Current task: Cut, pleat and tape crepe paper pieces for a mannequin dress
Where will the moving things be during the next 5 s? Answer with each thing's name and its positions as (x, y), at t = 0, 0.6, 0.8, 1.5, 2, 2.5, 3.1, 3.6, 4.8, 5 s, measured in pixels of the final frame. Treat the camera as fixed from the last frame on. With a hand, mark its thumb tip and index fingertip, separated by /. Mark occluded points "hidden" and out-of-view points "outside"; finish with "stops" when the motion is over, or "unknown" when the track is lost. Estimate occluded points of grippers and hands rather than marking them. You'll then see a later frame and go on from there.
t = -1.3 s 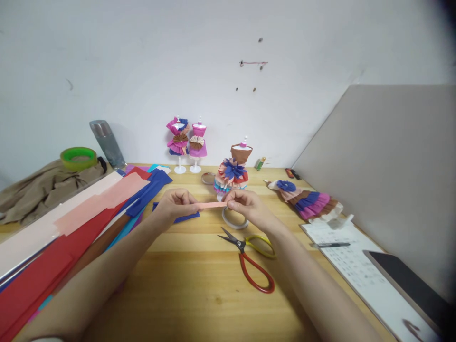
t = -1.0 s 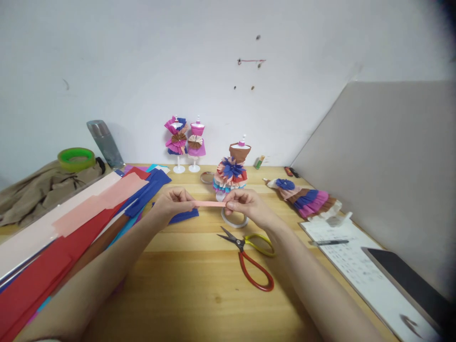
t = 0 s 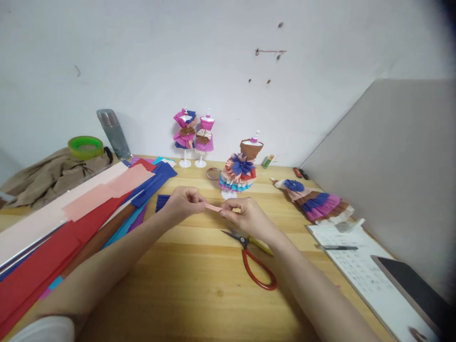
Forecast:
narrow peach crepe paper strips: (216, 209) (212, 204) (207, 207) (190, 220) (188, 217) (186, 223) (184, 224) stops
left hand: (206, 206)/(192, 209) (190, 205)/(190, 205) (182, 207)/(182, 207) (172, 222)/(166, 224) (174, 218)/(164, 222) (169, 213)/(166, 211) (164, 218)/(167, 221) (150, 212)/(155, 215) (159, 207)/(160, 213) (151, 198)/(148, 204)
right hand: (220, 212)/(221, 217) (229, 206)/(231, 208) (224, 209)/(228, 211) (213, 219)/(214, 213) (209, 217)/(212, 216) (208, 219)/(211, 223) (207, 219)/(204, 220) stops

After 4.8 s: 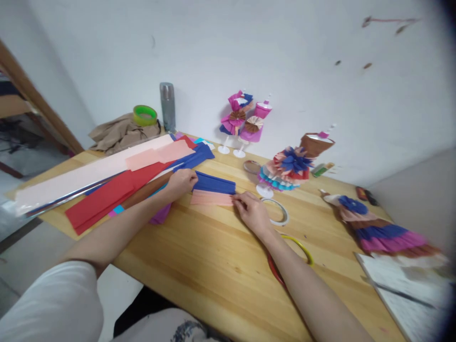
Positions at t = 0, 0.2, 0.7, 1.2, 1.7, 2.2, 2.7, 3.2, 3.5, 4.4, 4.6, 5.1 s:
wide peach crepe paper piece: (160, 155) (160, 155) (160, 155) (160, 155) (157, 155) (174, 157) (177, 162) stops
long red crepe paper sheet: (130, 182) (130, 182) (130, 182) (130, 182) (130, 182) (130, 182) (137, 180) (133, 165) (130, 131) (188, 173) (185, 179) (154, 177)
left hand: (194, 178)/(194, 184) (190, 168)/(185, 173) (141, 153)/(144, 152) (161, 165)/(163, 166) (138, 157)/(141, 157) (171, 166)/(169, 167) (141, 171)/(137, 164) (134, 155)/(130, 154) (120, 132)/(111, 132) unknown
right hand: (235, 200)/(230, 200) (237, 200)/(232, 201) (235, 204)/(230, 206) (209, 245)/(210, 257) (202, 260)/(197, 266) (199, 259)/(192, 262) (198, 257)/(188, 262) (197, 257)/(187, 261) (199, 256)/(187, 260) (218, 215)/(222, 203) (226, 215)/(224, 201) (231, 222)/(222, 212)

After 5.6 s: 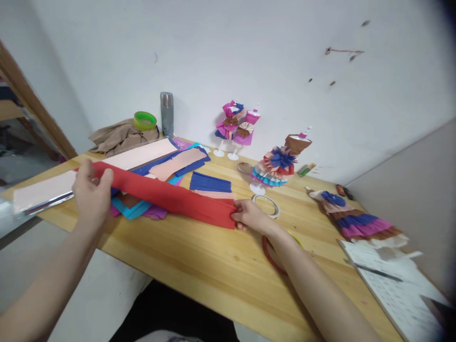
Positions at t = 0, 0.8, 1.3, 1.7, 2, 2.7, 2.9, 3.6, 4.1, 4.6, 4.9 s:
long red crepe paper sheet: (164, 195) (154, 192) stops
scissors with red and yellow handles: (274, 247) (273, 238) (266, 224) (267, 215) (262, 219) (264, 221) (259, 220) (256, 215) (254, 214) stops
right hand: (234, 220)/(233, 217) (280, 247)/(274, 237) (271, 231)/(262, 217) (269, 215)/(254, 211) (253, 221)/(256, 213) (261, 226)/(256, 216) (255, 225)/(252, 215) (254, 218)/(249, 209) (251, 216)/(246, 207) (253, 213)/(249, 203) (253, 212)/(248, 201)

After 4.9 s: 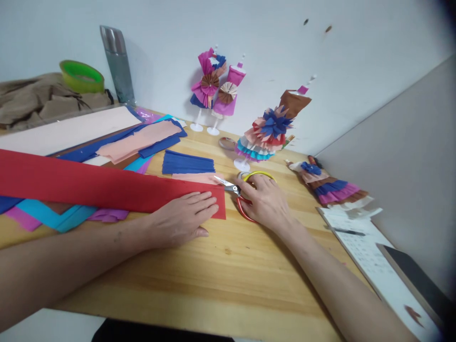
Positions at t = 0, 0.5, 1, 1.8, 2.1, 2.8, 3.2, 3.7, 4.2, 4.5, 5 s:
left hand: (208, 231)/(215, 209) (208, 228)/(211, 205) (209, 226)/(211, 205) (208, 233)/(213, 211) (207, 233)/(212, 211) (206, 236)/(216, 216) stops
right hand: (239, 193)/(233, 181) (241, 195)/(235, 183) (240, 194)/(235, 182) (237, 194)/(236, 187) (237, 193)/(234, 187) (237, 199)/(233, 190) (237, 199)/(231, 189) (237, 198)/(236, 190) (232, 196)/(230, 187) (236, 194)/(233, 186) (229, 194)/(225, 184)

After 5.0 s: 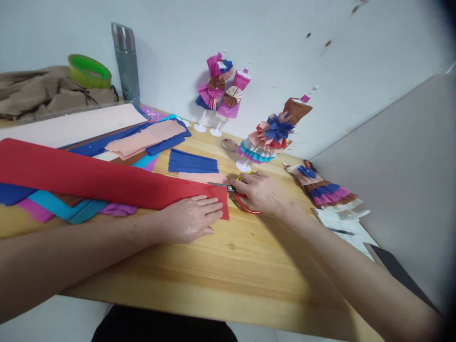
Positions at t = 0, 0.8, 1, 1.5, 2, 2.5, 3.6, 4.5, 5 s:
scissors with red and yellow handles: (238, 190) (238, 192) (238, 192) (232, 189) (231, 189) (228, 190) (226, 188) (220, 187) (220, 187)
right hand: (233, 192)/(229, 183) (234, 192)/(228, 184) (235, 192)/(232, 186) (230, 189)/(224, 181) (230, 188)/(223, 181) (226, 189)/(219, 182) (227, 186)/(216, 179) (222, 184)/(211, 178) (222, 184)/(209, 177)

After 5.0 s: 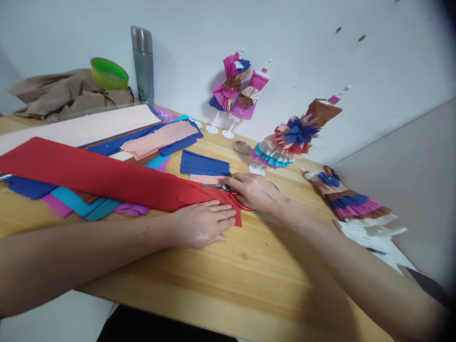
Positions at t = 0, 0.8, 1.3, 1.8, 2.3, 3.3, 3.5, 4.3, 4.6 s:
scissors with red and yellow handles: (232, 191) (229, 189) (226, 189) (224, 188) (222, 188) (224, 186) (223, 186) (215, 184) (236, 183)
right hand: (235, 189)/(221, 180) (231, 187)/(218, 180) (228, 187)/(217, 181) (226, 186)/(214, 181) (226, 186)/(214, 183) (226, 182)/(219, 181) (224, 182)/(219, 181) (217, 180)/(214, 181) (237, 182)/(232, 179)

